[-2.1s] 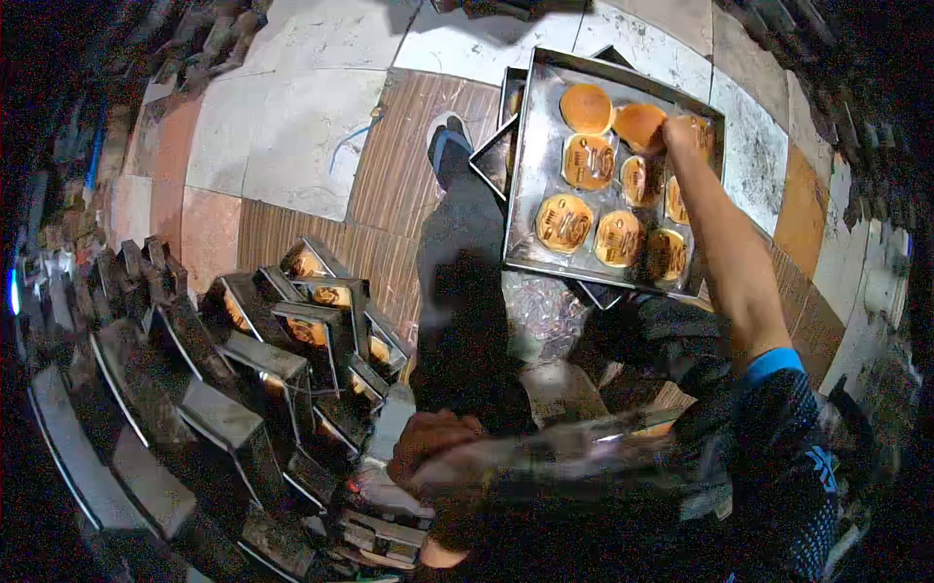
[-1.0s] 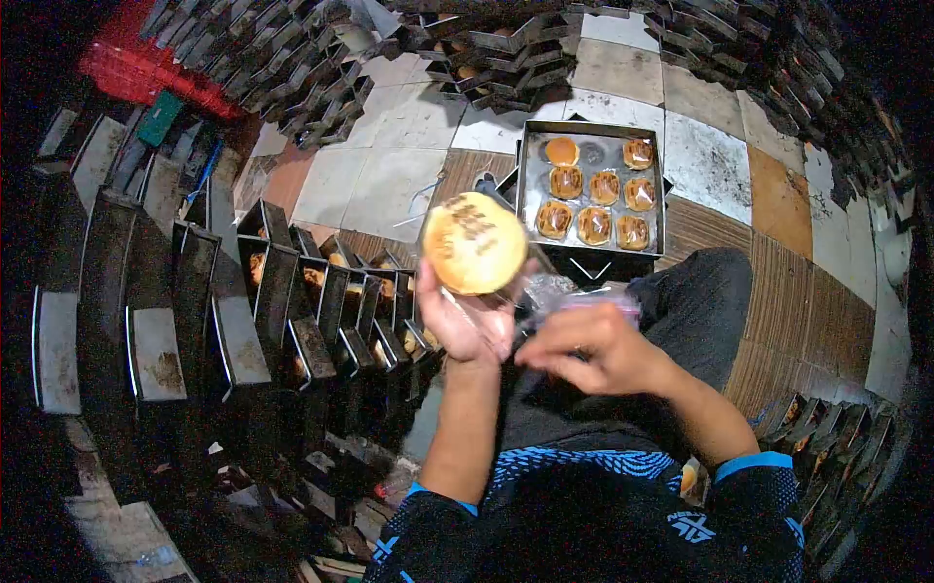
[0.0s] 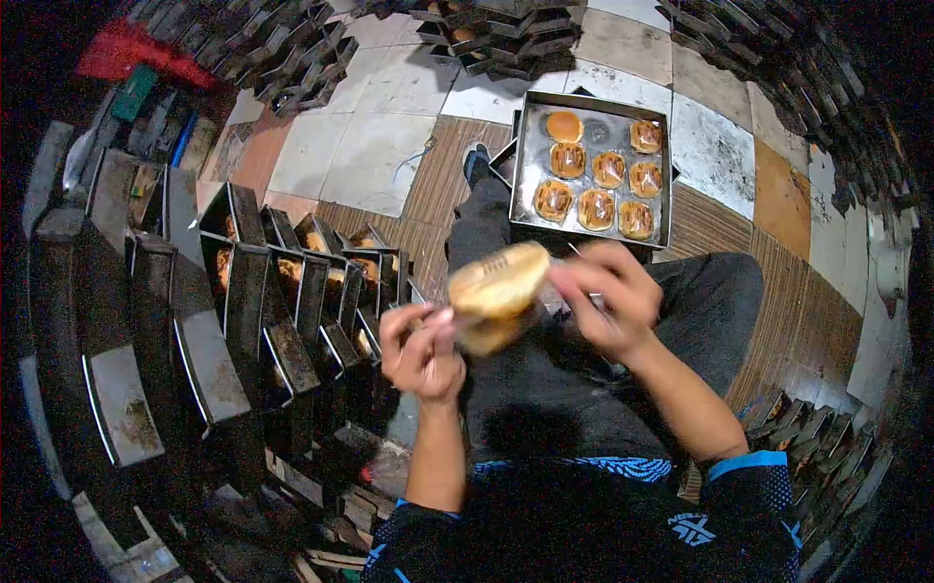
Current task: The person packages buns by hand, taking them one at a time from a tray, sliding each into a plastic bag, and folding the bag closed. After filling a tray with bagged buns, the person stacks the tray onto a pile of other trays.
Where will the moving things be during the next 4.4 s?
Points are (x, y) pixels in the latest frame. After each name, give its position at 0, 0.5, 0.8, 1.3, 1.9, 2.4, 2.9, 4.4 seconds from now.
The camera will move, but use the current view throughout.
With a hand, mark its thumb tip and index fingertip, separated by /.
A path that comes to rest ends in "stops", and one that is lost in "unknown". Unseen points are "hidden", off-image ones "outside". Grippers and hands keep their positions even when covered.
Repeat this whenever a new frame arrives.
round golden bun: (498, 283) (489, 259) (506, 338) (544, 216) (612, 130) stops
round golden bun: (565, 127) (565, 127) (565, 127) (565, 127) (565, 127) (565, 127) (558, 130) (499, 276)
clear printed plastic bag: (498, 291) (482, 257) (506, 338) (544, 216) (612, 130) stops
clear printed plastic bag: hidden hidden hidden hidden (613, 321) (516, 207) (511, 272) (505, 294)
pack of plastic bags with pink strip: (597, 318) (597, 318) (597, 318) (597, 318) (613, 334) (600, 314) stops
left hand: (445, 319)/(439, 315) (432, 273)/(434, 274) (455, 363)/(454, 362) (422, 256)/(430, 255) (608, 301)/(597, 305) (458, 225)/(458, 226) (449, 266)/(453, 265) (452, 313)/(497, 245)
right hand: (557, 289)/(561, 276) (511, 217)/(520, 228) (557, 315)/(563, 333) (552, 184)/(554, 191) (628, 304)/(627, 295) (588, 182)/(586, 180) (548, 127)/(563, 119) (553, 405)/(522, 374)

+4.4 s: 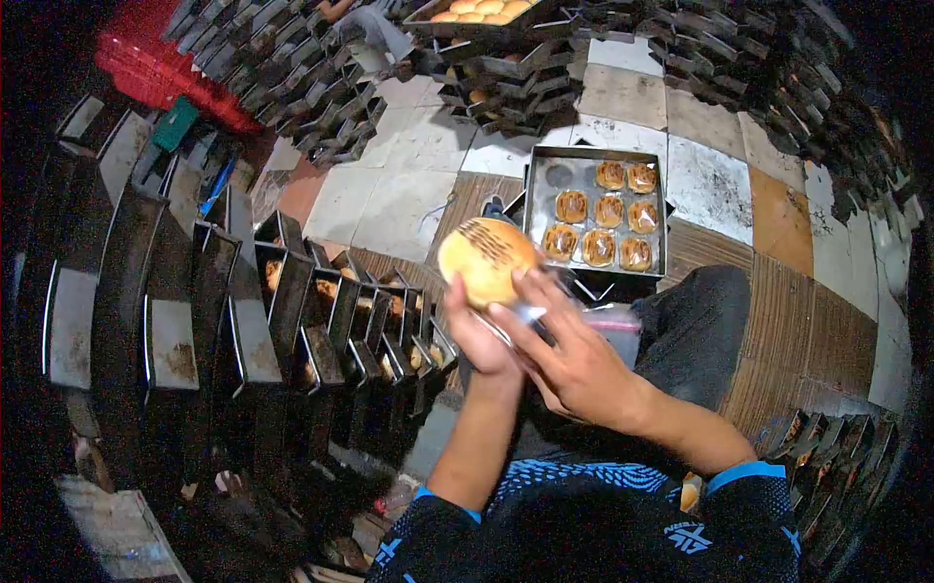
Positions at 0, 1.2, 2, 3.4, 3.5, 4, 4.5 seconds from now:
round golden bun: (610, 175) (610, 175) (610, 175) (667, 224) (692, 248) (728, 253) (729, 258)
round golden bun: (486, 259) (506, 298) (507, 338) (636, 210) (666, 228) (706, 247) (704, 249)
bun in printed wrapper: (641, 178) (641, 178) (641, 178) (697, 247) (717, 278) (749, 262) (753, 265)
square metal baking tray: (597, 210) (597, 210) (597, 210) (638, 260) (659, 277) (723, 281) (727, 278)
clear printed plastic bag: (610, 175) (610, 175) (610, 175) (667, 224) (692, 248) (728, 253) (729, 258)
clear printed plastic bag: (490, 271) (514, 317) (509, 344) (636, 211) (666, 228) (706, 247) (704, 249)
left hand: (452, 282)/(487, 244) (460, 317)/(451, 309) (466, 360)/(466, 363) (489, 261)/(481, 273) (489, 263)/(481, 274) (486, 266)/(478, 277) (569, 295)/(561, 284)
right hand: (533, 364)/(503, 327) (543, 281)/(542, 267) (545, 330)/(553, 346) (679, 336)/(691, 323) (681, 354)/(689, 346) (699, 341)/(697, 339) (695, 350)/(692, 347)

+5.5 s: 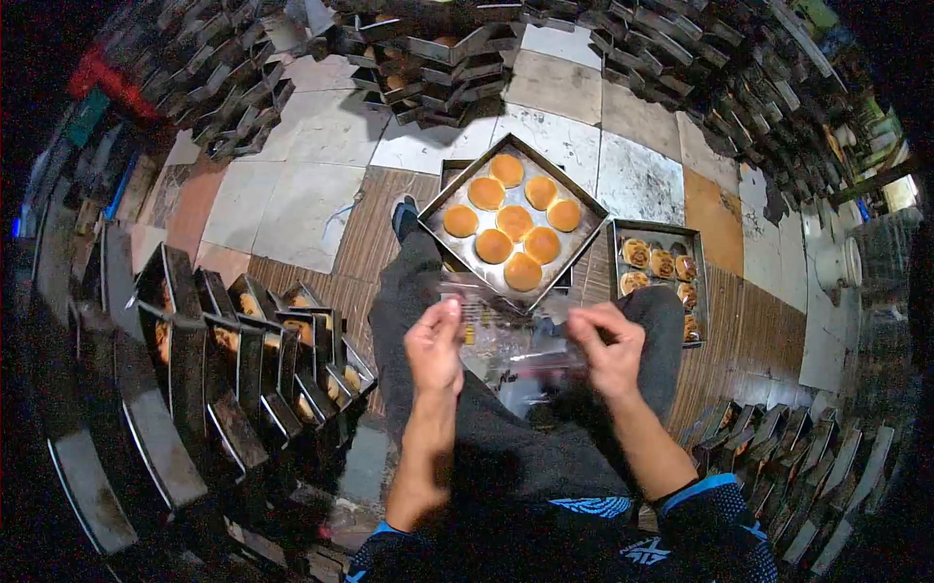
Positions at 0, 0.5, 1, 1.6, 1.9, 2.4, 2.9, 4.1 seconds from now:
round golden bun: (541, 245) (541, 249) (544, 251) (518, 334) (527, 364) (470, 439) (453, 361) (452, 416)
clear printed plastic bag: (511, 332) (457, 300) (453, 302) (489, 336) (495, 363) (463, 439) (453, 379) (451, 411)
left hand: (454, 310)/(457, 305) (371, 309)/(385, 317) (370, 319)/(379, 323) (414, 306)/(412, 303) (424, 341)/(426, 321) (433, 495)/(462, 369) (387, 378)/(423, 324) (403, 418)/(379, 403)
right hand: (574, 320)/(574, 311) (546, 232)/(551, 234) (553, 229)/(557, 239) (555, 343)/(536, 309) (556, 411)/(546, 358) (514, 494)/(473, 486) (513, 481)/(499, 468) (512, 383)/(507, 370)

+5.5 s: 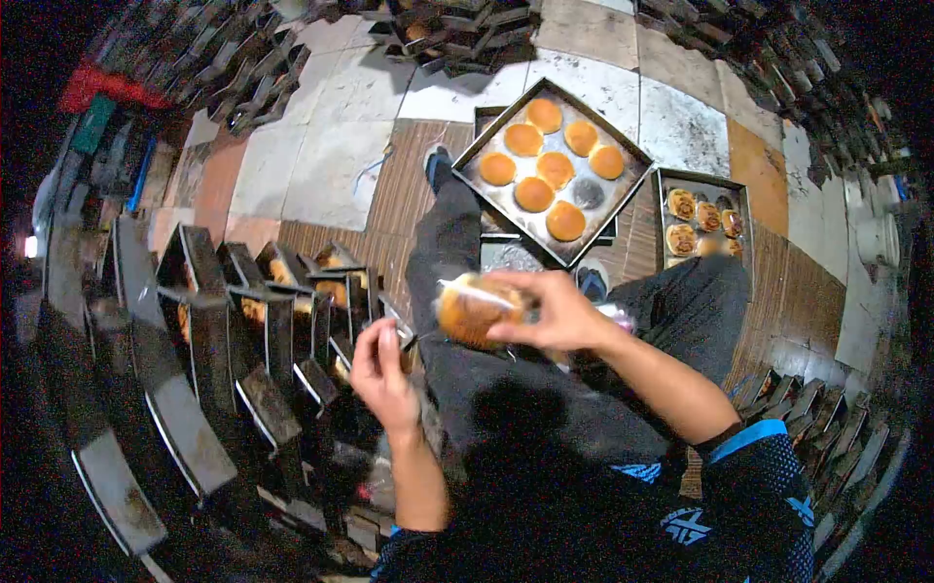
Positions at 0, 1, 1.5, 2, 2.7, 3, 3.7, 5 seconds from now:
round golden bun: (479, 310) (593, 190) stops
round golden bun: (565, 222) (565, 222) (565, 222) (565, 222) (561, 221) (559, 229) (526, 343) (511, 398)
clear printed plastic bag: (479, 310) (593, 190) stops
clear printed plastic bag: hidden (582, 323) (592, 348) (583, 297) (531, 318) (517, 300) (488, 309) (507, 387)
pack of plastic bags with pink strip: (613, 319) (593, 347) (599, 369) (590, 346) (590, 346) (590, 346) hidden hidden
left hand: (389, 330)/(395, 325) (579, 341)/(568, 298) (587, 344)/(580, 337) (525, 279)/(532, 281) (426, 267)/(438, 278) (428, 266)/(436, 270) (517, 407)/(497, 289) (467, 422)/(459, 406)
right hand: (504, 326)/(496, 279) (595, 333)/(594, 294) (606, 359)/(605, 335) (673, 273)/(665, 266) (553, 210)/(570, 204) (553, 232)/(567, 213) (573, 425)/(545, 407) (595, 383)/(597, 376)

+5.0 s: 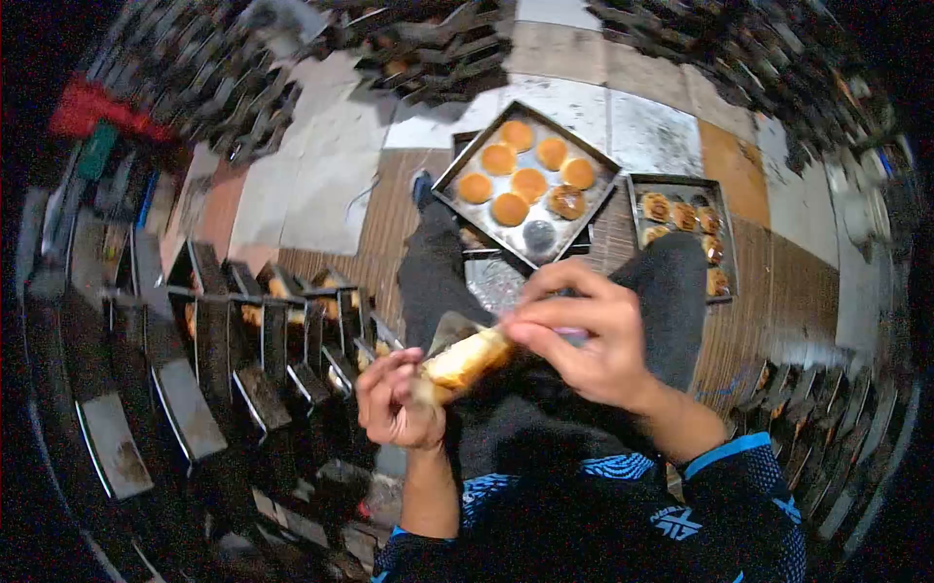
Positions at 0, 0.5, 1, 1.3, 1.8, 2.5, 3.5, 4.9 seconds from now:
round golden bun: (464, 364) (438, 300) (454, 367) (470, 296) (535, 239) stops
round golden bun: (528, 185) (528, 185) (528, 185) (528, 185) (528, 185) (528, 185) (573, 161) (461, 281)
clear printed plastic bag: (464, 360) (446, 302) (458, 365) (471, 297) (535, 239) stops
clear printed plastic bag: hidden hidden hidden hidden hidden (493, 273) (446, 275) (483, 297)
left hand: (417, 376)/(413, 367) (392, 314)/(385, 314) (414, 398)/(403, 391) (365, 307)/(366, 304) (544, 328)/(544, 314) (436, 264)/(438, 263) (404, 280)/(404, 286) (421, 279)/(450, 248)
right hand: (518, 327)/(518, 318) (431, 282)/(435, 276) (493, 336)/(499, 336) (466, 305)/(462, 266) (561, 285)/(561, 284) (550, 235)/(548, 233) (588, 148)/(576, 152) (523, 449)/(518, 430)

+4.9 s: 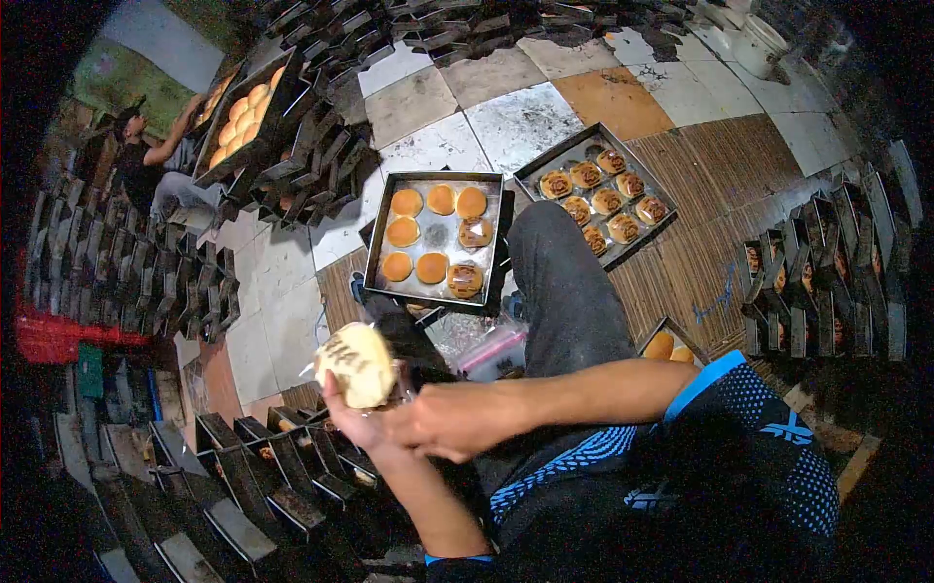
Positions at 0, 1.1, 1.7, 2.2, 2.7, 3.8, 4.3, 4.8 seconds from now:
round golden bun: (358, 364) (334, 424) (341, 371) (364, 413) (541, 149) (583, 136) stops
bun in printed wrapper: (610, 162) (610, 162) (610, 162) (610, 162) (610, 162) (610, 161) (477, 160) (426, 206)
clear printed plastic bag: (360, 372) (369, 423) (354, 369) (374, 413) (543, 153) (583, 136) stops
left hand: (318, 380)/(337, 347) (336, 440)/(333, 436) (324, 402)/(327, 403) (344, 435)/(354, 440) (360, 360)/(365, 368) (368, 339)/(367, 349) (367, 354)/(365, 369) (371, 336)/(370, 349)
right hand: (436, 469)/(425, 456) (359, 381)/(350, 370) (340, 328)/(352, 333) (387, 390)/(371, 378) (552, 139)/(549, 140) (613, 181)/(622, 182) (496, 161)/(497, 157) (559, 156)/(552, 140)

